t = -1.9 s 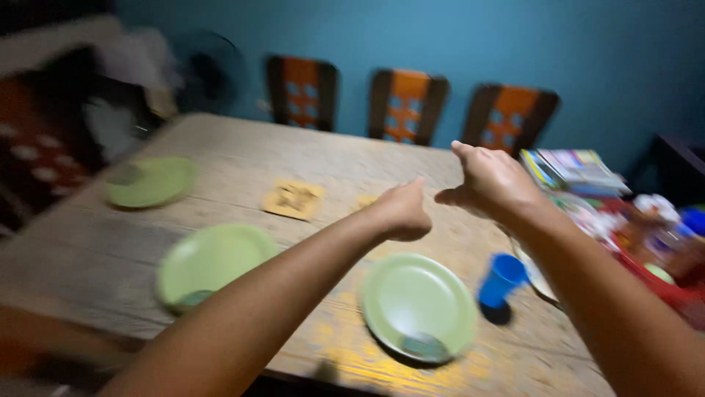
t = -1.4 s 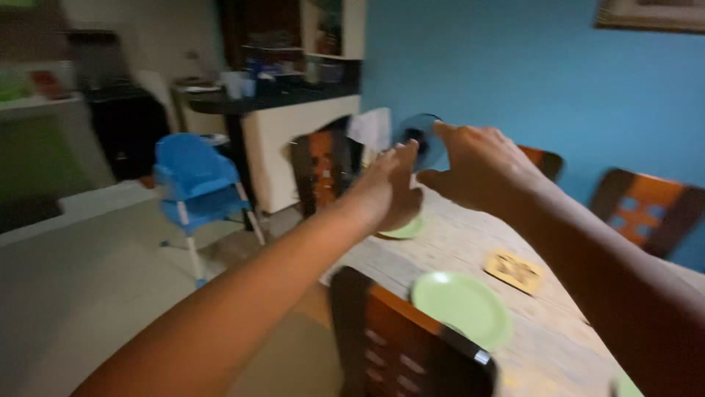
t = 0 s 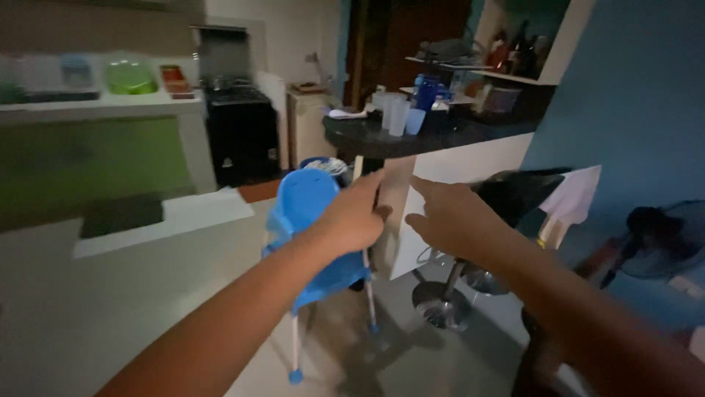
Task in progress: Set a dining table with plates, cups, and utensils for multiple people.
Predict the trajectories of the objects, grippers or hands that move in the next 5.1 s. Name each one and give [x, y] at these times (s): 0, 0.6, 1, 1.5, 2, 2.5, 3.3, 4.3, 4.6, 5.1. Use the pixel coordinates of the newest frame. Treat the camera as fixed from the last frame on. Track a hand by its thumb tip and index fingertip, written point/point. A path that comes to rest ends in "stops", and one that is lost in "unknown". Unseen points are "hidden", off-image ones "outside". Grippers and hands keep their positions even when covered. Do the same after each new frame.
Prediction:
translucent white plastic cup: [399, 118] [399, 118] [399, 118] [441, 140] [501, 111] outside hidden hidden hidden hidden
left hand: [388, 205]/[376, 168] [391, 128]/[383, 109] [404, 122]/[395, 107] [443, 149]/[433, 132] [504, 133]/[485, 99] outside unknown
right hand: [411, 222]/[421, 180] [403, 130]/[410, 116] [403, 112]/[424, 94] [431, 130]/[451, 118] [471, 120]/[519, 101] outside unknown

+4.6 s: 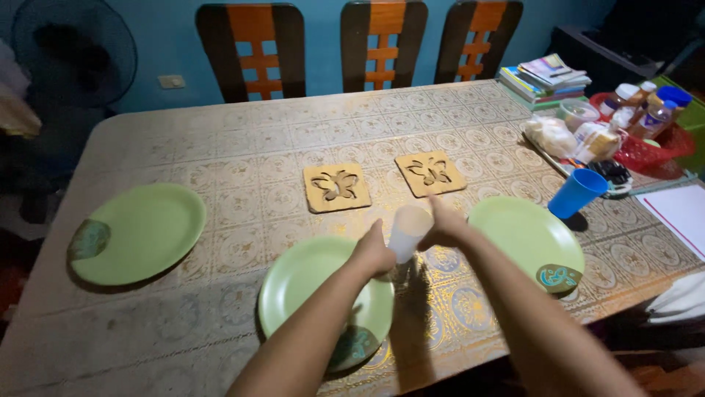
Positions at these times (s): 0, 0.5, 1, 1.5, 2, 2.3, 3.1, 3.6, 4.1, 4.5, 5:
left hand: [388, 253]/[378, 221] outside unknown
right hand: [418, 246]/[431, 190] [42, 151]/[50, 102] unknown

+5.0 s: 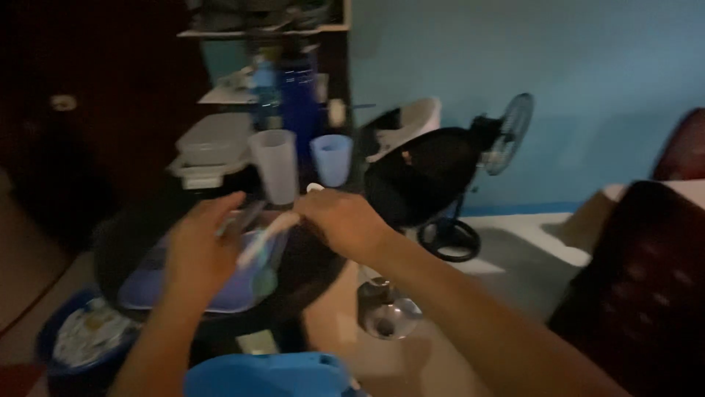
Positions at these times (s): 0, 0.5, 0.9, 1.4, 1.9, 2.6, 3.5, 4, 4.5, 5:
white rice paddle: [270, 234] outside outside outside outside outside outside outside outside hidden
left hand: [234, 227]/[236, 194] outside outside outside outside outside outside outside outside outside
right hand: [308, 223]/[293, 211] outside outside outside outside outside outside outside outside outside

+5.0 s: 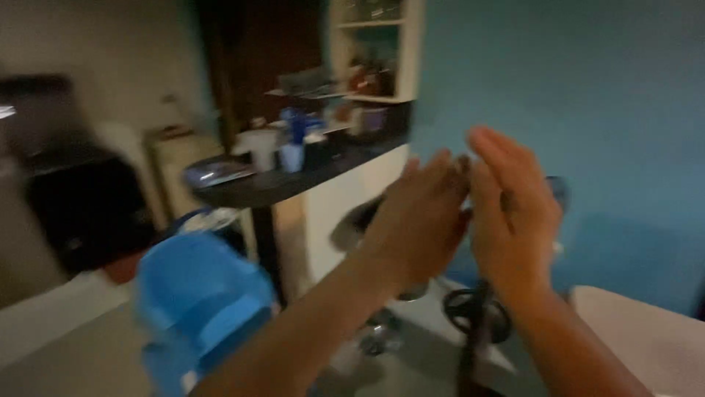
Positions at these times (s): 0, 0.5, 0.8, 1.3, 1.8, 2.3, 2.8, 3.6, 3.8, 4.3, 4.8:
metal spoon: hidden hidden hidden hidden hidden [214, 155] [222, 166] [215, 153] [211, 134] [227, 112] [329, 200]
metal fork: hidden hidden hidden hidden hidden hidden hidden hidden [212, 140] [219, 129] [327, 204]
left hand: [474, 217]/[479, 164] [211, 192]/[214, 182] [162, 176]/[163, 172] [174, 159]/[175, 160] [192, 162]/[195, 165] [196, 160]/[196, 160] [198, 166]/[194, 163] [207, 172]/[205, 172] [209, 168]/[206, 162] [235, 149]/[242, 158] [329, 243]/[343, 245]
right hand: [481, 168]/[478, 145] [227, 178]/[228, 168] [209, 166]/[211, 163] [230, 167]/[230, 167] [237, 170]/[241, 172] [228, 156]/[231, 156] [234, 175]/[237, 171] [220, 162]/[226, 162] [211, 143]/[216, 147] [227, 124]/[231, 131] [339, 217]/[341, 224]

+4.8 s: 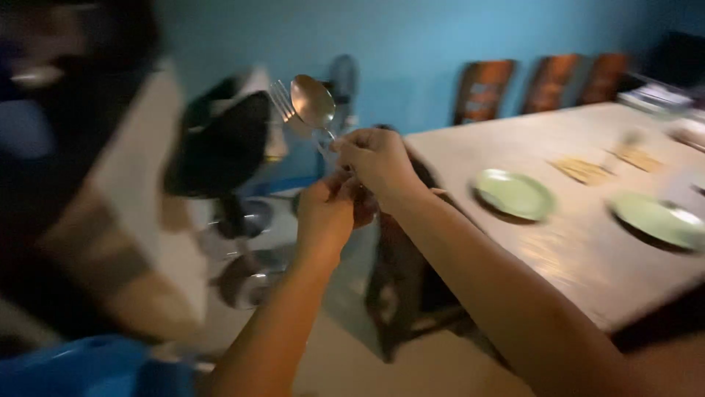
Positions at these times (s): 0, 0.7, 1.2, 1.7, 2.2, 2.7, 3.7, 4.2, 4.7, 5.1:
metal spoon: [325, 125] outside outside outside outside outside outside hidden hidden hidden
metal fork: [311, 135] outside outside outside outside [700, 196] outside hidden hidden hidden
left hand: [353, 181]/[363, 175] outside outside outside outside outside outside outside outside outside
right hand: [337, 144]/[336, 154] outside outside outside outside outside outside outside outside outside

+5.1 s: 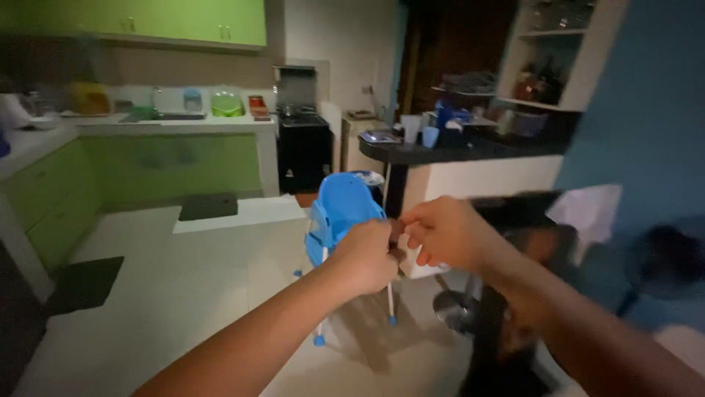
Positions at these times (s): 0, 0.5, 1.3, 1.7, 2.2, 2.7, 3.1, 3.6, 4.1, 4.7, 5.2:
metal spoon: hidden hidden hidden hidden hidden [382, 132] [383, 135] [382, 135] [381, 111] [456, 103] [526, 170]
metal fork: hidden hidden hidden hidden hidden hidden hidden hidden [384, 119] [450, 108] [512, 175]
left hand: [398, 254]/[398, 240] [370, 168]/[377, 156] [384, 139]/[385, 138] [378, 127]/[379, 127] [372, 121]/[374, 120] [371, 123]/[369, 118] [373, 130]/[371, 132] [376, 130]/[374, 133] [379, 124]/[379, 122] [450, 117]/[453, 120] [502, 183]/[503, 193]
right hand: [413, 233]/[399, 231] [382, 159]/[382, 161] [394, 133]/[397, 137] [394, 131]/[387, 122] [390, 133]/[391, 129] [386, 138]/[389, 139] [384, 141]/[388, 141] [387, 140]/[390, 137] [380, 117]/[385, 119] [455, 108]/[456, 112] [514, 177]/[521, 186]

